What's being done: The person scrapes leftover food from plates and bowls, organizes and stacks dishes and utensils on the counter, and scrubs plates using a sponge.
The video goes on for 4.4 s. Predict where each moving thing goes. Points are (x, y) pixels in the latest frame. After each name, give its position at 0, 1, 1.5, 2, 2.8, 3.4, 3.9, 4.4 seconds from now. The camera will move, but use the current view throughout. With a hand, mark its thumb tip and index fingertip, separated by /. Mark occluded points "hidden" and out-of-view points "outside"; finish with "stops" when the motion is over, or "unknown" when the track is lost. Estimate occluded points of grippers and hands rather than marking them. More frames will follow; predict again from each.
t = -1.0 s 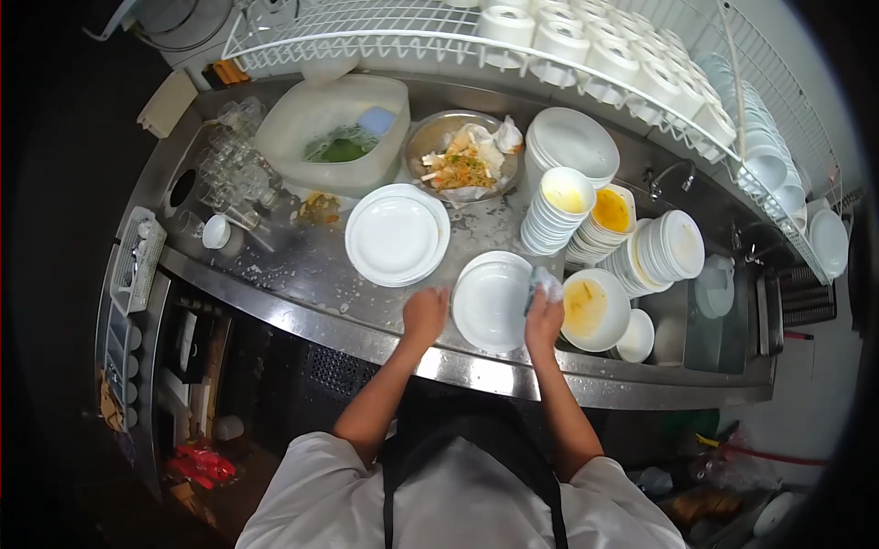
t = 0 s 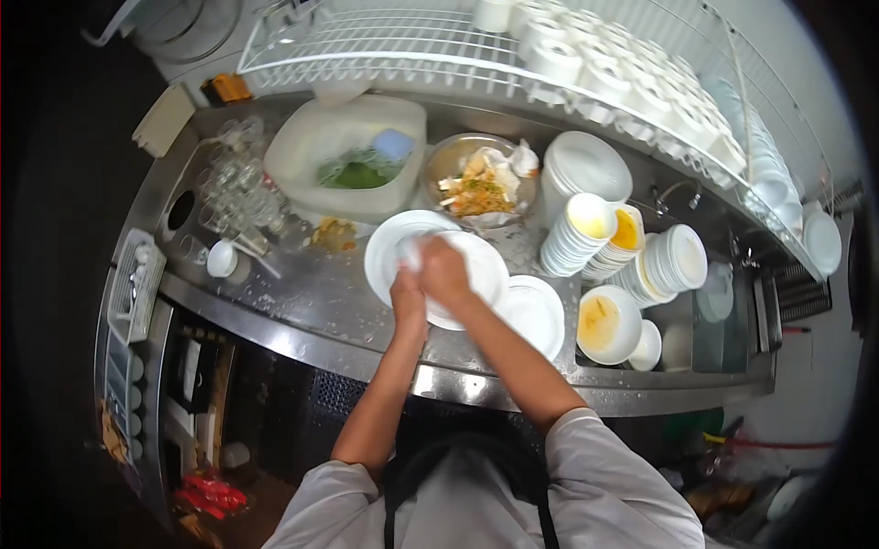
white round plate: (463, 279) (510, 327) (528, 321) (528, 321) (528, 321) (528, 321) hidden hidden
white round plate: (402, 253) (402, 253) (402, 253) (421, 253) (455, 262) (518, 304) (515, 325) (564, 340)
crumpled white napkin: (411, 254) (603, 157) (589, 150) (413, 272) (402, 275) (513, 359) (632, 164) (603, 173)
left hand: (403, 259)/(412, 262) (487, 320)/(477, 331) (411, 269)/(386, 260) (385, 255)/(385, 260) (398, 262)/(411, 262) (500, 288)/(492, 292) (491, 313)/(473, 315) (551, 330)/(535, 316)
right hand: (418, 262)/(423, 252) (621, 170)/(624, 168) (592, 154)/(588, 141) (408, 293)/(400, 271) (438, 294)/(423, 274) (545, 312)/(526, 304) (680, 206)/(664, 199) (588, 323)/(590, 315)

